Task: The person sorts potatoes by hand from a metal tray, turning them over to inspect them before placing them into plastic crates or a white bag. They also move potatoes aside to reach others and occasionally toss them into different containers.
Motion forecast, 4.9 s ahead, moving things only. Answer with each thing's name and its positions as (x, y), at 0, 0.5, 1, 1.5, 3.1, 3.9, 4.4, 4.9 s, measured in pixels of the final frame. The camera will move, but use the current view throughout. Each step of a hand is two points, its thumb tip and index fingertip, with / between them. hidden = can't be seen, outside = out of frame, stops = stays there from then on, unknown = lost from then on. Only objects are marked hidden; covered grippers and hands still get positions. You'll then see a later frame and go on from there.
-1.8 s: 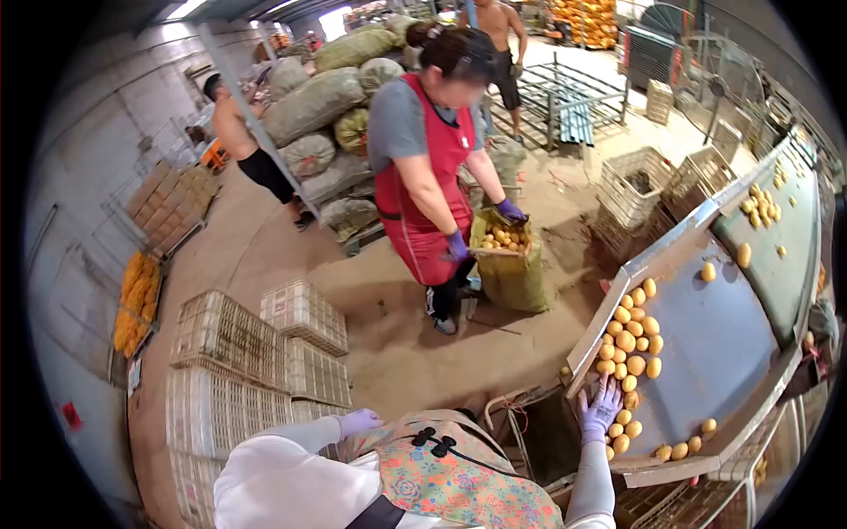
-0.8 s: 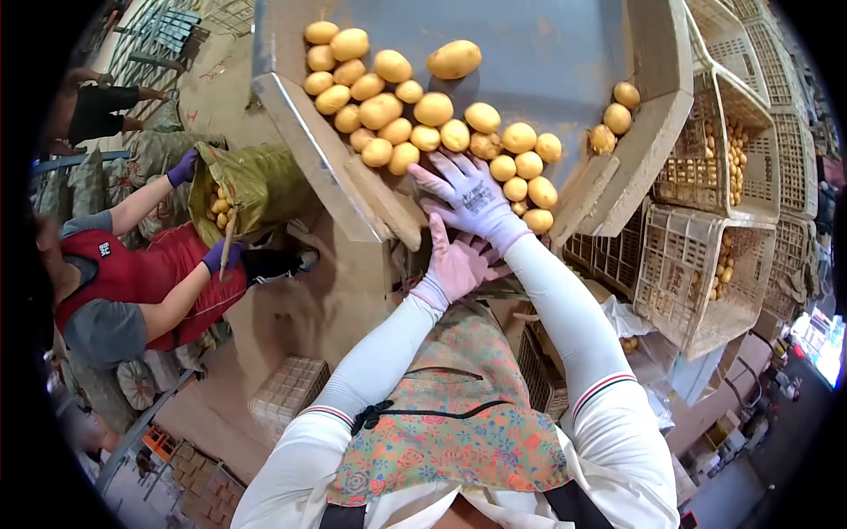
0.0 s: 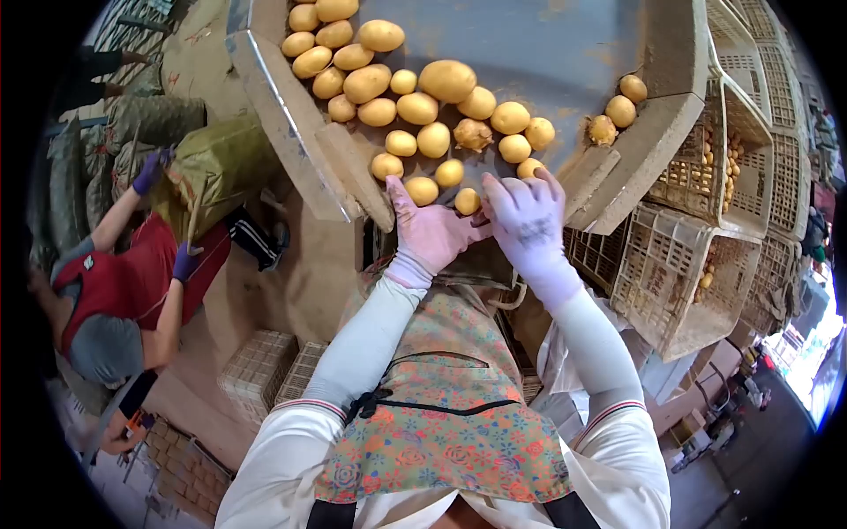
small round potato: (467, 201) (461, 190) (768, 189) hidden hidden hidden hidden hidden
left hand: (382, 177)/(472, 171) (390, 185)/(460, 184) (401, 186)/(465, 173) (393, 196)/(437, 180) (393, 201)/(453, 180) (468, 233)/(464, 197) (408, 183)/(472, 174) (412, 181)/(471, 176)
right hand: (499, 200)/(489, 181) (448, 214)/(435, 185) (581, 168)/(616, 124) (436, 199)/(429, 158) unknown

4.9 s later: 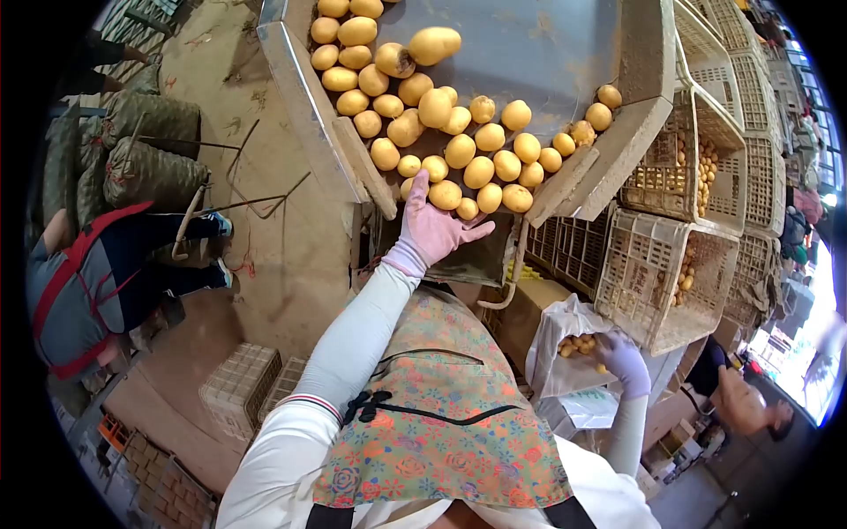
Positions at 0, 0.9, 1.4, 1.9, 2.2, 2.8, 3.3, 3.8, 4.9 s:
large plump yellow potato: (433, 45) (446, 79) (519, 140) (772, 194) hidden hidden hidden hidden hidden
large oblong yellow potato: (435, 107) (435, 107) (435, 107) (435, 107) (435, 107) (449, 83) (534, 202) (519, 274) hidden
left hand: (416, 172)/(467, 172) (416, 163)/(456, 157) (417, 162)/(464, 159) (454, 193)/(474, 164) (425, 168)/(459, 162) (438, 170)/(457, 165) (465, 190)/(478, 175) (446, 171)/(475, 174) (411, 186)/(456, 163)
right hand: (594, 345)/(596, 326) (444, 110)/(456, 63) (572, 145)/(517, 104) (738, 165)/(784, 145) (608, 87)/(632, 53) (456, 108)/(450, 68) (559, 177)/(503, 142) (520, 240)/(488, 235) (520, 167)/(533, 135)

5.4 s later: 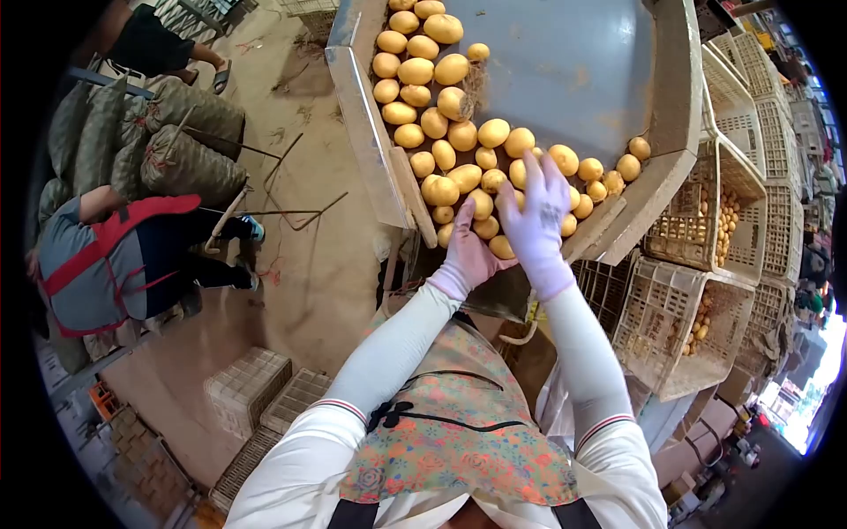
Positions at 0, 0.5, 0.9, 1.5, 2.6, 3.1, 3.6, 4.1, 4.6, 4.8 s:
potato with dark blemish: (455, 103) (540, 136) hidden hidden hidden hidden hidden hidden hidden hidden
left hand: (467, 198)/(502, 194) (473, 198)/(507, 199) (478, 203)/(508, 202) (477, 200)/(504, 201) (482, 205)/(506, 208) (483, 208)/(511, 212) (472, 227)/(491, 213) (471, 232)/(492, 221) (472, 210)/(493, 204) (471, 211)/(493, 208)
right hand: (498, 188)/(515, 153) (538, 160)/(559, 124) (663, 267)/(682, 255) (681, 187)/(684, 170) (472, 118)/(479, 118) (718, 176)/(726, 158) (536, 217)/(537, 183) (543, 175)/(540, 151) (517, 139)/(511, 116) (514, 140)/(509, 127)

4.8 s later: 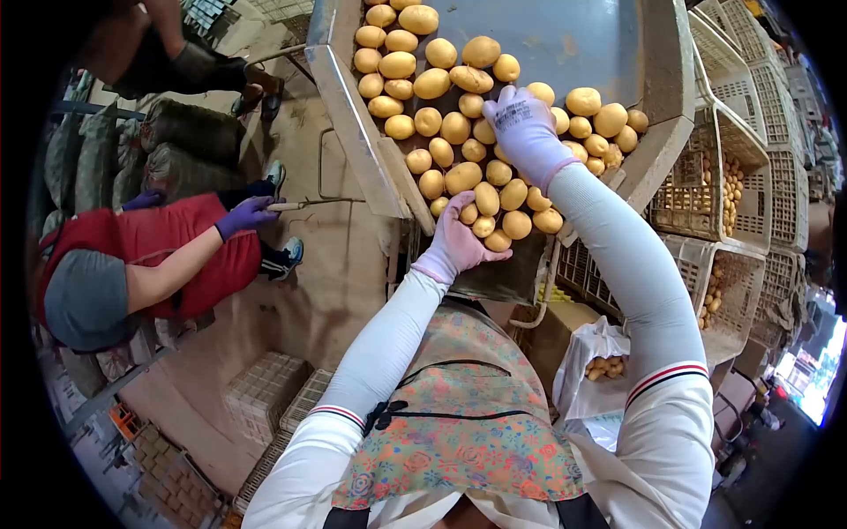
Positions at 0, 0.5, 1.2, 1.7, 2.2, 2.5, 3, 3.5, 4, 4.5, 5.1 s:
small yellow potato: (492, 108) (753, 180) hidden hidden hidden hidden hidden hidden hidden hidden hidden
oval yellow potato: (462, 177) (462, 177) (462, 177) (462, 177) (462, 177) (465, 187) (469, 205) (614, 327) hidden hidden hidden
left hand: (467, 195)/(489, 191) (468, 196)/(492, 192) (462, 191)/(489, 188) (474, 203)/(489, 197) (437, 207)/(466, 192) (457, 209)/(478, 198) (445, 183)/(484, 176) (464, 191)/(488, 193) (461, 198)/(490, 200) (463, 180)/(500, 189) (474, 171)/(511, 188)
right hand: (504, 120)/(498, 107) (738, 170)/(751, 153) (488, 175)/(477, 160) (599, 170)/(586, 141) (525, 185)/(513, 150) (471, 205)/(462, 177) (469, 209)/(461, 181) (600, 333)/(618, 309) (540, 244)/(572, 206) (599, 129)/(610, 94) (604, 105)/(598, 84)

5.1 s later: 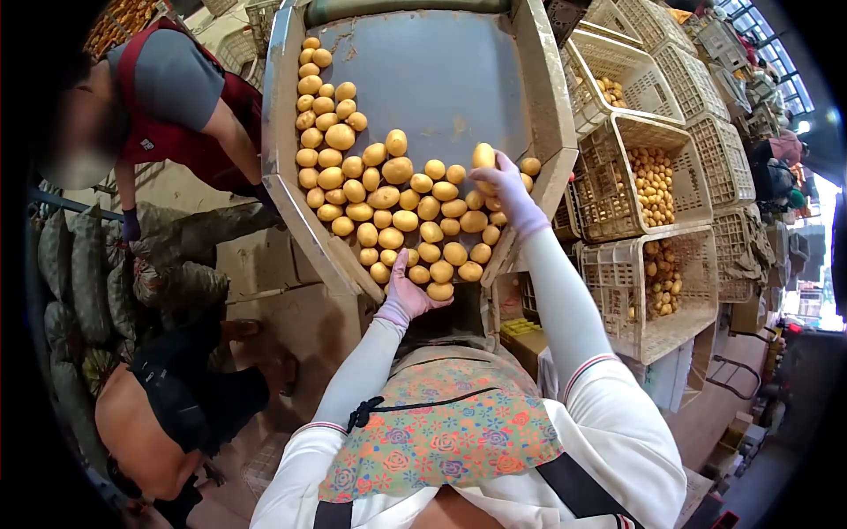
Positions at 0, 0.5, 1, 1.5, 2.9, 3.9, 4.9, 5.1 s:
pair of large yellow potatoes: (486, 169) (494, 273) (550, 341) (604, 378) (709, 411) hidden hidden hidden
left hand: (401, 249)/(436, 253) (404, 249)/(444, 255) (412, 253)/(440, 255) (417, 255)/(439, 258) (415, 259)/(430, 256) (378, 274)/(414, 264) (387, 261)/(410, 257) (387, 260)/(411, 251)
right hand: (481, 174)/(480, 154) (549, 259)/(484, 246) (582, 347)/(559, 322) (628, 388)/(613, 362) (717, 418)/(717, 404) (446, 297)/(452, 274) (421, 240)/(424, 218) (469, 247)/(465, 226)

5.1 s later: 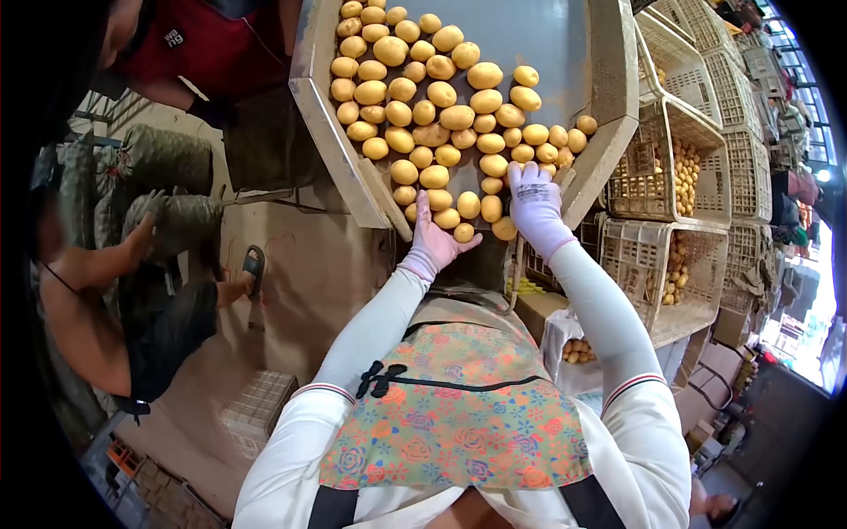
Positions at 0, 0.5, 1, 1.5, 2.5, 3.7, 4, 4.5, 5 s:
round yellow potato: (519, 176) (566, 248) hidden hidden hidden hidden hidden hidden hidden
handful of large yellow potatoes: hidden hidden hidden hidden (510, 133) (554, 160) (590, 227) (720, 373) hidden
left hand: (423, 193)/(448, 187) (424, 207)/(444, 200) (416, 202)/(449, 199) (425, 204)/(449, 202) (444, 194)/(463, 197) (447, 194)/(470, 195) (458, 196)/(479, 198) (457, 198)/(472, 202) (431, 210)/(454, 204)
right hand: (514, 194)/(514, 170) (557, 262)/(576, 228) (489, 228)/(505, 191) (455, 159)/(463, 127) (495, 151)/(499, 130) (590, 150)/(544, 130) (628, 228)/(594, 193) (723, 382)/(704, 365) (491, 252)/(497, 225)

